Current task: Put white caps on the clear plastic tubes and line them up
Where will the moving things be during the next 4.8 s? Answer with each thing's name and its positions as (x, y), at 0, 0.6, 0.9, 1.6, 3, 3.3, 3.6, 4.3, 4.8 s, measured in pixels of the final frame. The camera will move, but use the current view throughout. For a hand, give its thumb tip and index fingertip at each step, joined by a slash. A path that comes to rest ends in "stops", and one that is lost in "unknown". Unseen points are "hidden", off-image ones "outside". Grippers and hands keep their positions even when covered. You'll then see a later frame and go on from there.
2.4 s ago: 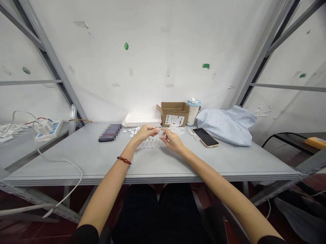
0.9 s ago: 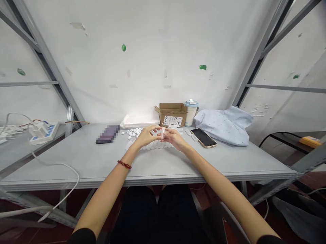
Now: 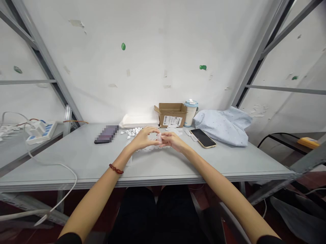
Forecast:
clear plastic tube: (159, 138) (130, 156) (130, 157) (129, 158) hidden (134, 161) stops
left hand: (160, 143)/(161, 135) (135, 165)/(139, 155) (135, 166)/(137, 157) (133, 167)/(137, 156) (150, 130)/(152, 140) (156, 128)/(156, 132) (157, 134)/(153, 134) (146, 132)/(148, 132) (150, 130)/(151, 130)
right hand: (159, 137)/(157, 137) (163, 132)/(161, 134) (163, 133)/(161, 134) (163, 133)/(162, 134) (174, 127)/(173, 127) (181, 130)/(176, 127) (182, 134)/(176, 132) stops

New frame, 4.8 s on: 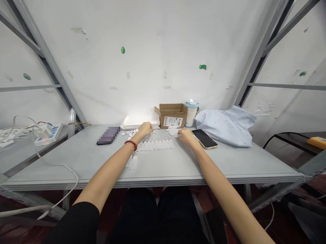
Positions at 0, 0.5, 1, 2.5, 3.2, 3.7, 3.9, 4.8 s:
clear plastic tube: (178, 136) (178, 135) (179, 132) (159, 137) (158, 139) (159, 137) (158, 138) (143, 159)
small white cap: hidden (144, 121) (139, 123) (155, 134) (156, 137) (158, 134) hidden hidden
left hand: (151, 131)/(152, 131) (145, 121)/(145, 121) (141, 122)/(139, 123) (158, 134)/(157, 135) (160, 138)/(159, 141) (158, 136)/(158, 134) (155, 140)/(157, 135) (144, 166)/(145, 151)
right hand: (184, 137)/(178, 135) (184, 137)/(179, 134) (182, 133)/(180, 130) (161, 140)/(160, 135) (157, 142)/(156, 136) (158, 137)/(159, 134) (157, 137)/(159, 135) (146, 160)/(145, 157)

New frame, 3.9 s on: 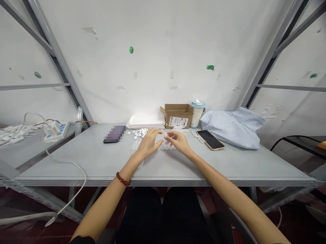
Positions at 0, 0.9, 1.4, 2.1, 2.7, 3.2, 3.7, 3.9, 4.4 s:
clear plastic tube: (165, 138) (150, 158) (147, 161) (144, 162) (142, 161) stops
left hand: (162, 140)/(163, 135) (151, 166)/(152, 151) (148, 169)/(148, 155) (138, 169)/(140, 155) (134, 166)/(136, 155) (135, 166)/(137, 154) (137, 150)/(137, 147) (146, 129)/(147, 132) (153, 132)/(157, 133)
right hand: (164, 136)/(165, 135) (153, 159)/(152, 156) (149, 166)/(149, 159) (141, 174)/(143, 154) (140, 172)/(142, 156) (138, 170)/(141, 154) (141, 162)/(144, 147) (162, 135)/(163, 132) (188, 136)/(182, 134)

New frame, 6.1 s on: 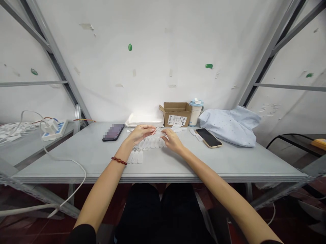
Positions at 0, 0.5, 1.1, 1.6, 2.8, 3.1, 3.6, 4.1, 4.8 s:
clear plastic tube: (161, 135) (162, 134) (158, 134) (158, 135) (159, 135) (160, 135) (161, 133) (159, 138) (146, 156)
left hand: (156, 130)/(156, 129) (157, 131)/(155, 130) (157, 130)/(155, 132) (156, 132)/(157, 133) (159, 133)/(157, 137) (159, 133)/(157, 137) (159, 132)/(159, 133) (161, 142)/(163, 133) (148, 163)/(150, 153)
right hand: (162, 136)/(160, 133) (163, 136)/(161, 133) (159, 139)/(156, 129) (159, 140)/(155, 131) (159, 139)/(158, 132) (160, 138)/(158, 132) (161, 132)/(160, 131) (159, 133)/(158, 135) (149, 155)/(149, 158)

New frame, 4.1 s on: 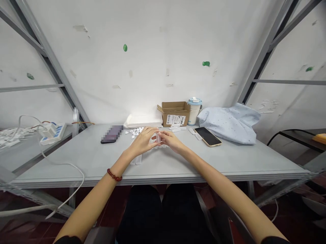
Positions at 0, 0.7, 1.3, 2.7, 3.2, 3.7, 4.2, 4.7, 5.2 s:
clear plastic tube: (158, 138) (145, 157) stops
clear plastic tube: hidden (198, 136) (198, 136) (198, 136) (198, 136) (196, 135) (195, 134) (195, 130) (169, 130)
left hand: (160, 143)/(161, 133) (147, 164)/(149, 154) (144, 167)/(147, 155) (149, 141)/(148, 141) (146, 130)/(148, 133) (144, 130)/(151, 129) (143, 133)/(150, 131) (142, 129)/(149, 126) (153, 129)/(153, 128)
right hand: (157, 133)/(156, 136) (148, 156)/(148, 159) (148, 159)/(148, 160) unknown

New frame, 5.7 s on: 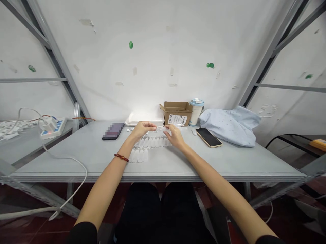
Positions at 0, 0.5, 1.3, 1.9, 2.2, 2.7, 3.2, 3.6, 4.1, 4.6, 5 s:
clear plastic tube: (164, 129) (164, 130) (162, 132) (160, 133) (160, 133) (161, 130) (163, 133) (162, 135) (153, 149) (151, 156) (151, 155)
left hand: (157, 129)/(156, 127) (159, 130)/(158, 128) (160, 130)/(160, 131) (161, 131)/(157, 136) (161, 129)/(156, 136) (158, 123)/(159, 128) (165, 140)/(165, 127) (162, 140)/(163, 129) (155, 157)/(156, 144) (153, 165)/(154, 151) (153, 164)/(153, 151)
right hand: (165, 132)/(163, 128) (164, 132)/(162, 128) (161, 134)/(160, 131) (159, 136)/(157, 132) (159, 135)/(158, 131) (161, 130)/(160, 129) (163, 127)/(163, 129) (161, 129)/(160, 132) (154, 143)/(155, 148) (154, 153)/(155, 156) (153, 153)/(154, 156)

